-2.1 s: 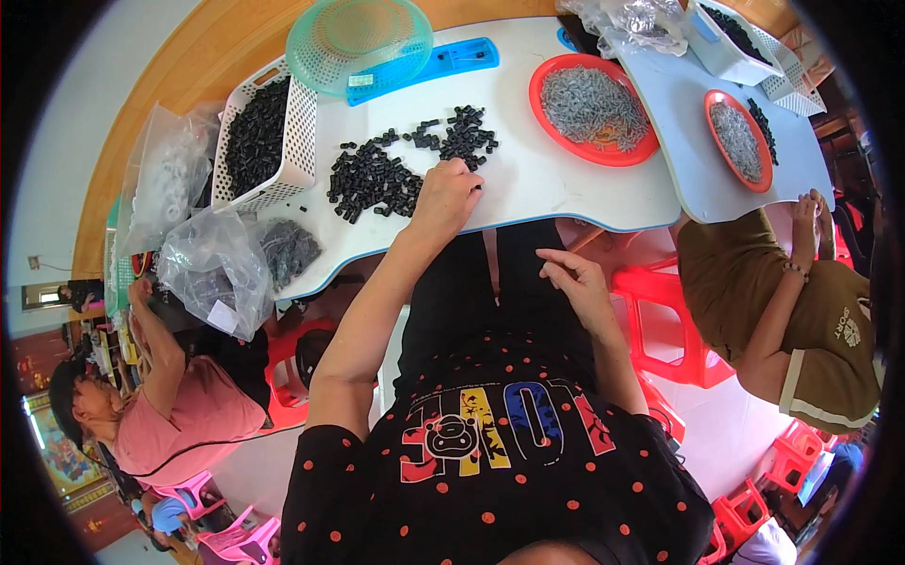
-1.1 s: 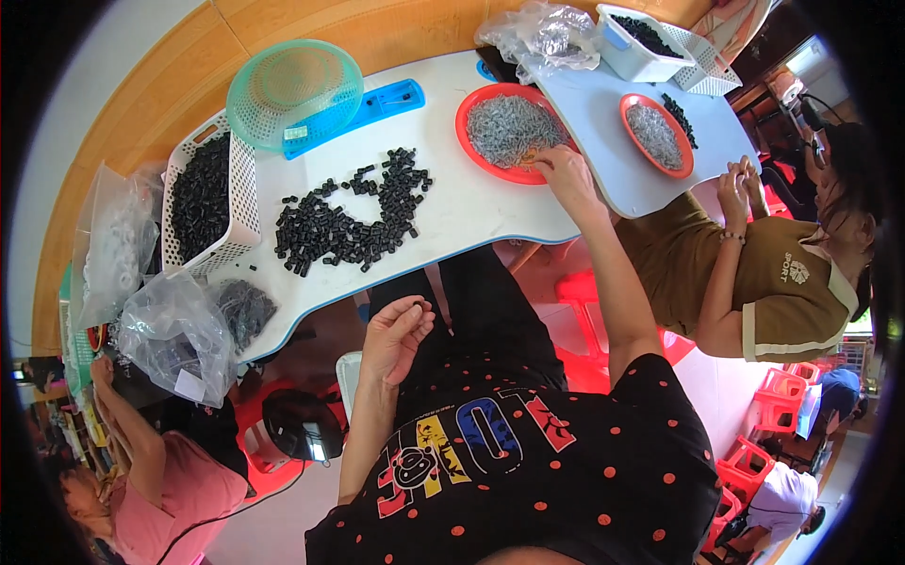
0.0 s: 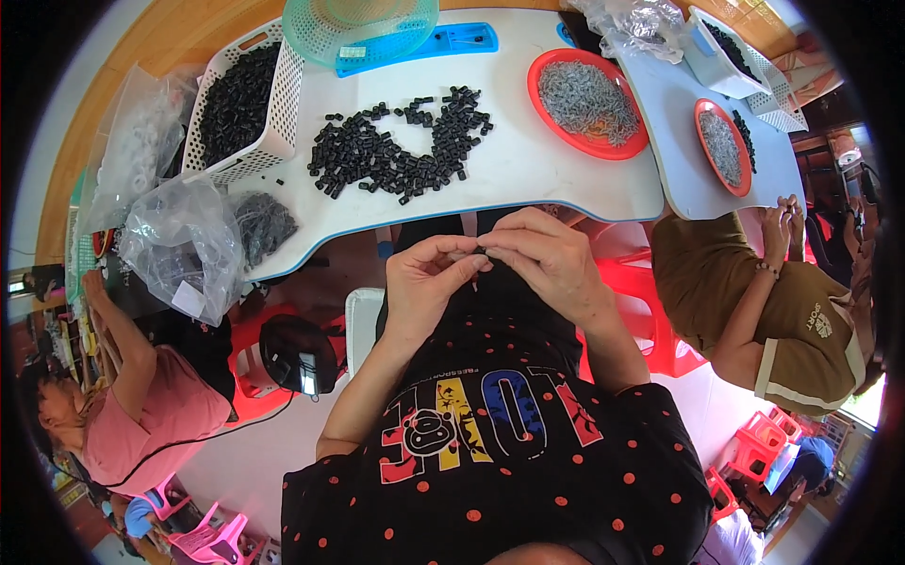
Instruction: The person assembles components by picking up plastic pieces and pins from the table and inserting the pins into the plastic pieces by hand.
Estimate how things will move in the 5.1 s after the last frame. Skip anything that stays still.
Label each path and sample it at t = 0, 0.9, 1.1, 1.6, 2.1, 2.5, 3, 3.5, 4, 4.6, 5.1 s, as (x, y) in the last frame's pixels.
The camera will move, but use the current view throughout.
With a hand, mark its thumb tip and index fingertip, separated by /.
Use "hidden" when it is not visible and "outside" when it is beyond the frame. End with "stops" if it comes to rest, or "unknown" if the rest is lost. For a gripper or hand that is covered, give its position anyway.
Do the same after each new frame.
small black plastic piece: (478, 251) (452, 249) (444, 245) (453, 235) (453, 242) (454, 244) (460, 244) (466, 263) (470, 258) (463, 251) (456, 245)
small black plastic cap: hidden hidden (471, 138) (470, 238) (461, 243) (461, 245) (466, 245) (472, 265) (475, 258) (468, 253) (461, 248)
small metal pin: (482, 251) (451, 249) (444, 245) (453, 234) hidden hidden hidden hidden hidden hidden hidden
left hand: (472, 275)/(473, 256) (449, 274)/(451, 251) (441, 270)/(441, 247) (443, 261)/(447, 237) (442, 265)/(445, 244) (442, 261)/(447, 240) (446, 261)/(451, 245) (452, 276)/(455, 251) (456, 269)/(462, 252) (454, 275)/(458, 258) (442, 261)/(448, 248)
right hand: (489, 270)/(477, 251) (478, 157)/(475, 148) (479, 160)/(476, 156) (474, 261)/(464, 239) (469, 264)/(466, 249) (467, 266)/(468, 252) (467, 270)/(467, 249) (463, 294)/(450, 263) (466, 287)/(454, 259) (463, 295)/(453, 275) (461, 274)/(467, 260)

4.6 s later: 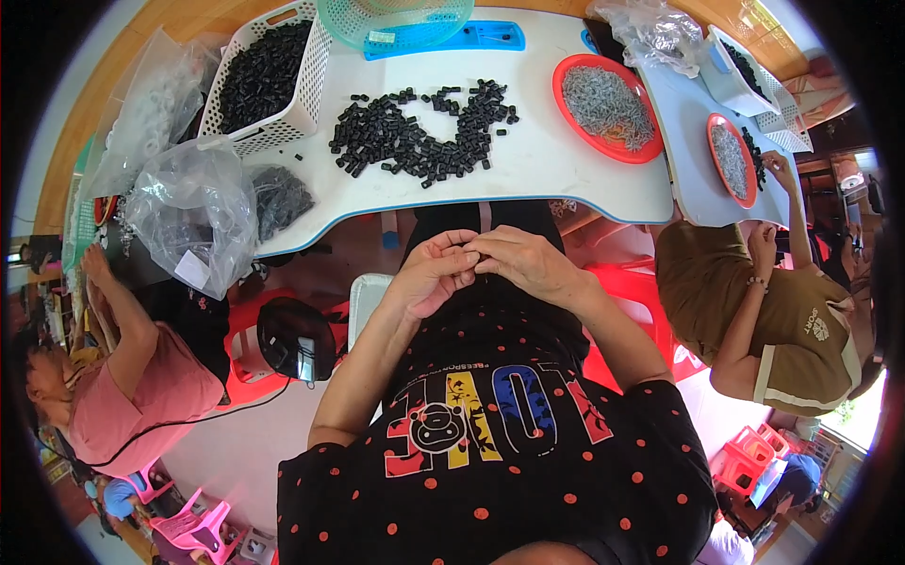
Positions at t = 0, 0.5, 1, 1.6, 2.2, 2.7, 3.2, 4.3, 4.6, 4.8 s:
left hand: (466, 267)/(471, 251) (457, 252)/(463, 239) (456, 259)/(461, 247) (461, 275)/(469, 259) (453, 252)/(460, 240) (452, 253)/(460, 240) (460, 259)/(466, 246) (395, 214)/(399, 201) (272, 85)/(251, 77) (387, 145)/(383, 126)
right hand: (475, 287)/(467, 266) (477, 265)/(484, 251) (477, 266)/(482, 256) (476, 284)/(464, 265) (480, 257)/(479, 244) (481, 262)/(485, 249) (483, 270)/(481, 250) (492, 221)/(483, 192) (498, 158)/(498, 146) (504, 177)/(505, 164)

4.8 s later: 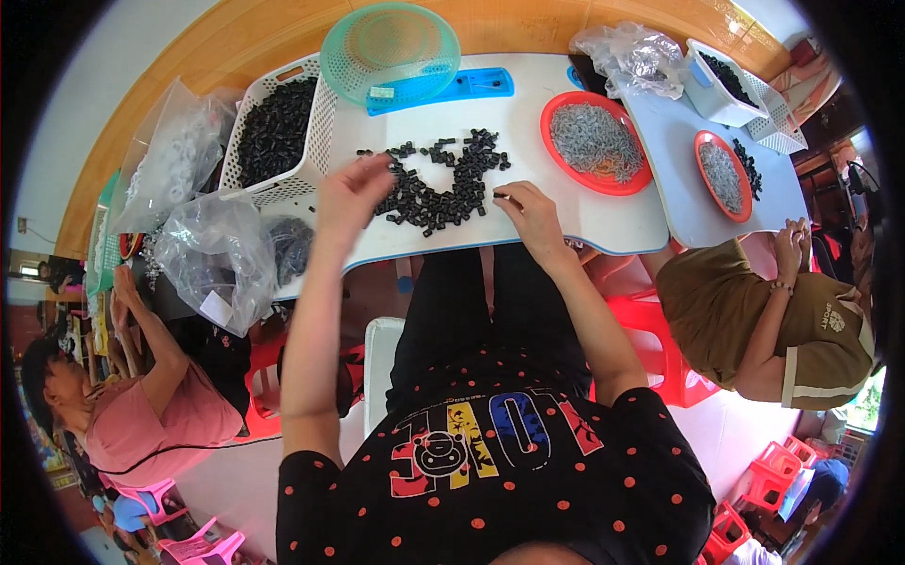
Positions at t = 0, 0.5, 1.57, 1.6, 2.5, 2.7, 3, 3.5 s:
small black plastic piece: (498, 196) (495, 260) (484, 266) (485, 265) (464, 257) (454, 261) (451, 263) (448, 268)
small metal pin: hidden hidden (525, 239) (515, 244) (464, 256) (454, 259) (451, 262) (448, 267)
left hand: (383, 195)/(378, 177) (480, 266)/(485, 266) (463, 282)/(472, 271) (465, 280)/(474, 268) (450, 279)/(453, 267) (440, 282)/(443, 270) (436, 284)/(439, 273) (433, 288)/(437, 278)
right hand: (495, 217)/(495, 205) (513, 267)/(508, 238) (535, 244)/(539, 237) (519, 264)/(522, 255) (484, 212)/(480, 198) (469, 219)/(460, 194) (482, 223)/(476, 204) (480, 185)/(475, 182)

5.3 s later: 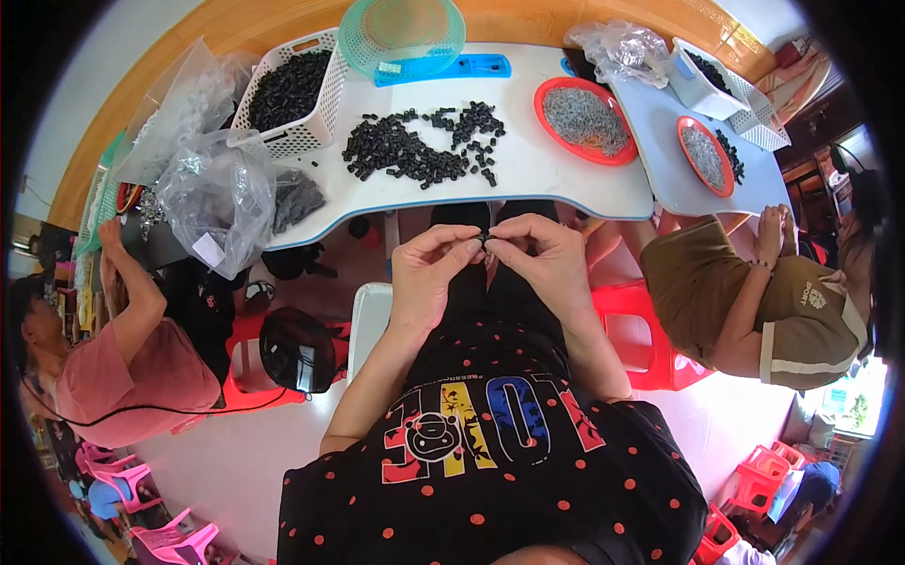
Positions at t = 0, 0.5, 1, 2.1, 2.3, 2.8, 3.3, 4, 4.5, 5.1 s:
small black plastic piece: hidden hidden hidden hidden hidden (499, 177) (522, 196) (497, 231) (504, 230) (495, 245)
small metal pin: hidden hidden hidden hidden hidden hidden hidden hidden (523, 217) (498, 243)
left hand: (467, 260)/(468, 241) (466, 270)/(470, 253) (469, 287)/(477, 256) (427, 202)/(427, 183) (451, 214)/(454, 199) (485, 223)/(482, 216) (508, 213)/(512, 207) (487, 253)/(492, 242) (495, 252)/(500, 235) (488, 262)/(492, 249)
right hand: (490, 261)/(489, 247) (480, 279)/(483, 271) (476, 299)/(470, 277) (497, 194)/(495, 182) (493, 196)/(491, 183) (498, 201)/(495, 187) (521, 217)/(520, 204) (587, 157)/(587, 154) (526, 233)/(523, 228) (501, 253)/(494, 244)

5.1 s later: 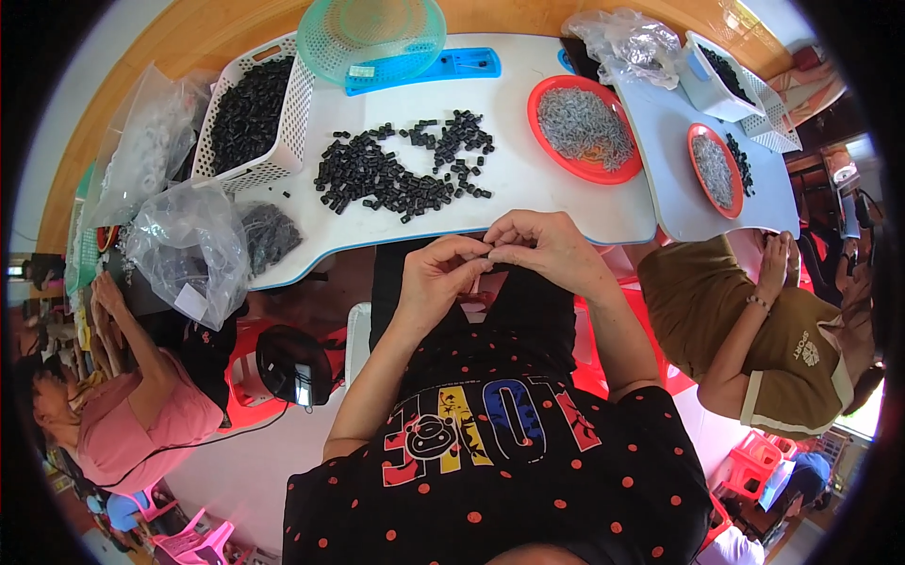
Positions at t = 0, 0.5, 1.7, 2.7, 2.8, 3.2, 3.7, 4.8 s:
small black plastic piece: (485, 257) (444, 258) (448, 245) (442, 293) (438, 299) (444, 299) hidden hidden
small black plastic cap: hidden hidden (454, 245) (444, 293) (441, 299) (448, 299) hidden hidden
small metal pin: (488, 256) (446, 256) hidden hidden hidden hidden hidden hidden
left hand: (479, 274)/(482, 261) (443, 284)/(441, 263) (439, 268)/(441, 245) (432, 311)/(430, 273) (431, 315)/(430, 281) (433, 315)/(431, 282) (442, 308)/(444, 282) (439, 186)/(436, 178)
right hand: (491, 266)/(484, 256) (436, 185)/(435, 183) (458, 265)/(456, 255) (443, 321)/(426, 303) (441, 322)/(424, 305) (445, 324)/(427, 299) (448, 307)/(431, 290) (518, 244)/(508, 234)

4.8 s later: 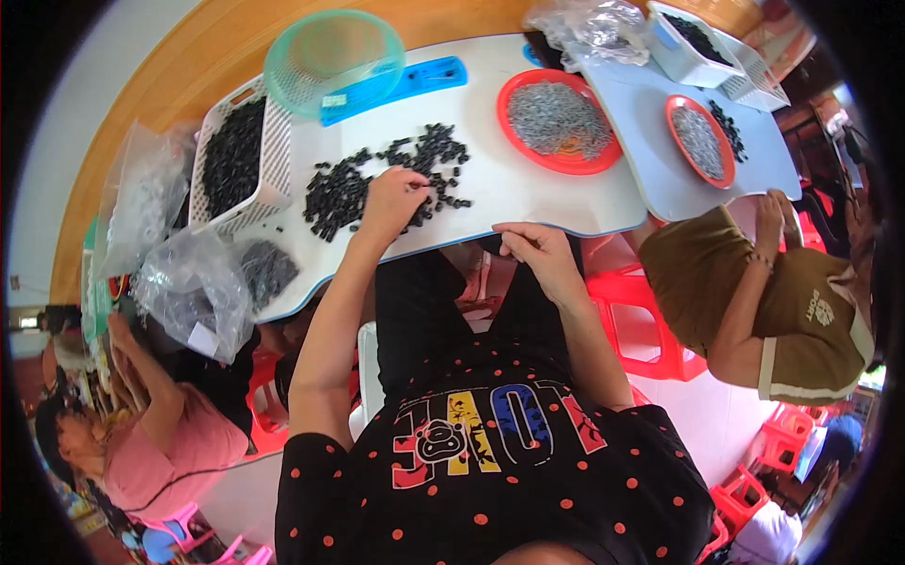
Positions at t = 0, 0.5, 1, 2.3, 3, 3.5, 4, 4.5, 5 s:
small black plastic piece: hidden hidden (451, 286) (459, 283) (458, 265) (458, 265) (436, 274) (412, 283) (412, 268)
small metal pin: hidden hidden hidden hidden (527, 174) (459, 259) (436, 273) (411, 282) (411, 267)
left hand: (420, 205)/(417, 198) (421, 271)/(426, 260) (435, 296)/(436, 285) (448, 300)/(445, 291) (447, 288)/(447, 274) (452, 289)/(450, 271) (432, 298)/(429, 280) (411, 305)/(408, 285) (406, 293)/(403, 274)
right hand: (504, 251)/(492, 242) (570, 164)/(570, 158) (579, 169)/(578, 162) (566, 163)/(563, 155) (528, 194)/(525, 188) (467, 281)/(462, 269) (450, 246)/(444, 235) (428, 186)/(424, 187) (419, 204)/(420, 200)

